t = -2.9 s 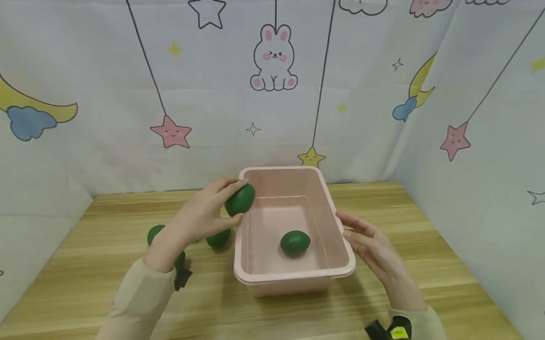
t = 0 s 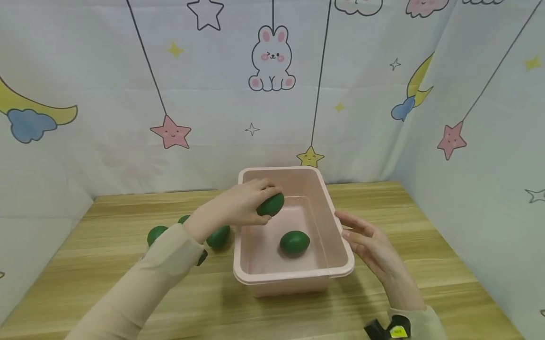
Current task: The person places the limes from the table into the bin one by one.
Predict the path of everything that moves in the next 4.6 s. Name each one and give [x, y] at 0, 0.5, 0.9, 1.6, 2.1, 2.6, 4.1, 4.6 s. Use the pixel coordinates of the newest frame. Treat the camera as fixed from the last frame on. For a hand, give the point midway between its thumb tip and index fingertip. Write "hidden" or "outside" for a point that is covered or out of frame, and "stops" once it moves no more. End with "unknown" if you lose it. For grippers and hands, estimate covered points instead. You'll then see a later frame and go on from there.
green lime: [270, 203] [276, 206] [280, 211] [286, 218] [287, 223] [285, 222] hidden hidden
left hand: [272, 204] [278, 208] [281, 213] [287, 221] stops

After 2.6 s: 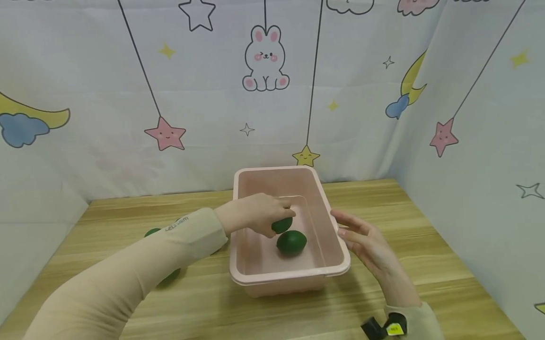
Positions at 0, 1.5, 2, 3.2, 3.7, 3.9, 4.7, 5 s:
green lime: [281, 222] hidden hidden [254, 223] stops
left hand: [280, 225] [280, 223] [281, 224] [263, 210] [250, 210] [245, 210] [228, 213] [224, 214]

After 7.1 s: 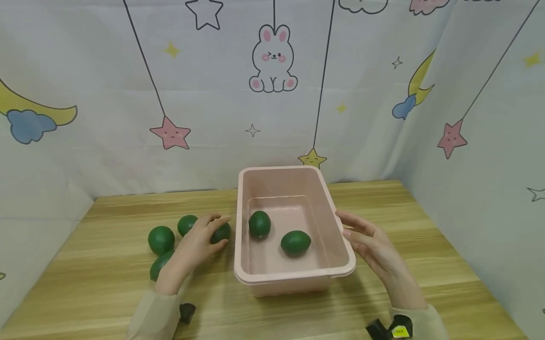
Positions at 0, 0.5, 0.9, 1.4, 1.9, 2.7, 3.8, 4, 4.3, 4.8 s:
green lime: [219, 233] [220, 234] [220, 233] [220, 234] [220, 233] [217, 231] [211, 223] [211, 222] [211, 219] [212, 212]
left hand: [226, 228] [225, 229] [225, 230] [225, 232] [224, 230] [220, 227] [215, 220] [215, 218] [215, 214] [216, 208]

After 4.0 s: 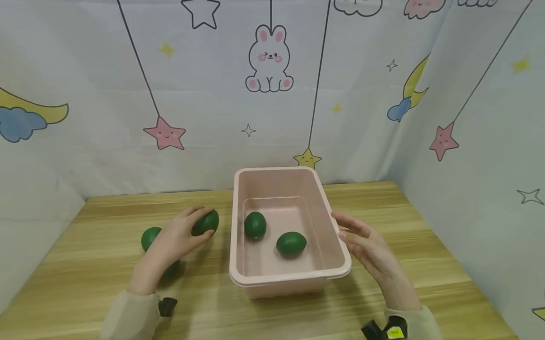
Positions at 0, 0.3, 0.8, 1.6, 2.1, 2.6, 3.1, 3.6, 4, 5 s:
green lime: [205, 223] [205, 219] [206, 212] [210, 202] [214, 194] [224, 186] [234, 181] [245, 180] [254, 178] [276, 186]
left hand: [210, 219] [210, 215] [211, 208] [214, 201] [219, 193] [230, 184] [238, 181] [250, 181] [259, 180] [279, 188]

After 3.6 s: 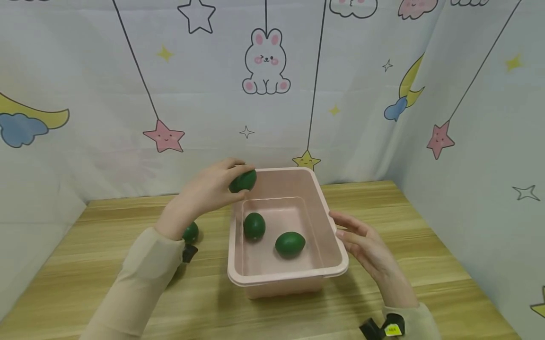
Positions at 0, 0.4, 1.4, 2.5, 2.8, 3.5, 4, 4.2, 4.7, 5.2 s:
green lime: [242, 180] [251, 178] [273, 186] [283, 197] [284, 200] [271, 210] stops
left hand: [247, 182] [257, 180] [277, 189] [284, 202] [285, 205] [286, 205] [283, 203] [281, 205] [278, 207] [267, 208]

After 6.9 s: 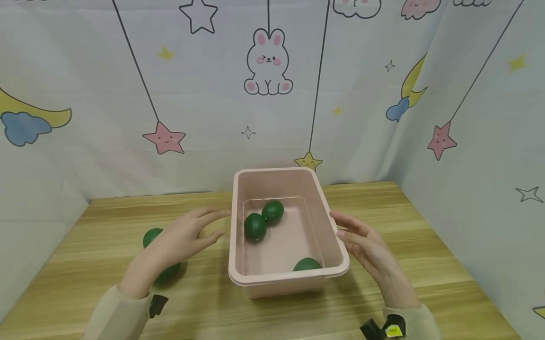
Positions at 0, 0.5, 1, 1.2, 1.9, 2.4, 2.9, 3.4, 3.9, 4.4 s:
green lime: [167, 269] [167, 269] [167, 269] [167, 269] [167, 269] [167, 267] [169, 267] [170, 267] [172, 264] [173, 259]
left hand: [224, 221] [208, 229] [194, 241] [188, 246] [175, 260] [174, 265] [174, 266] [175, 265] [176, 262] [178, 258]

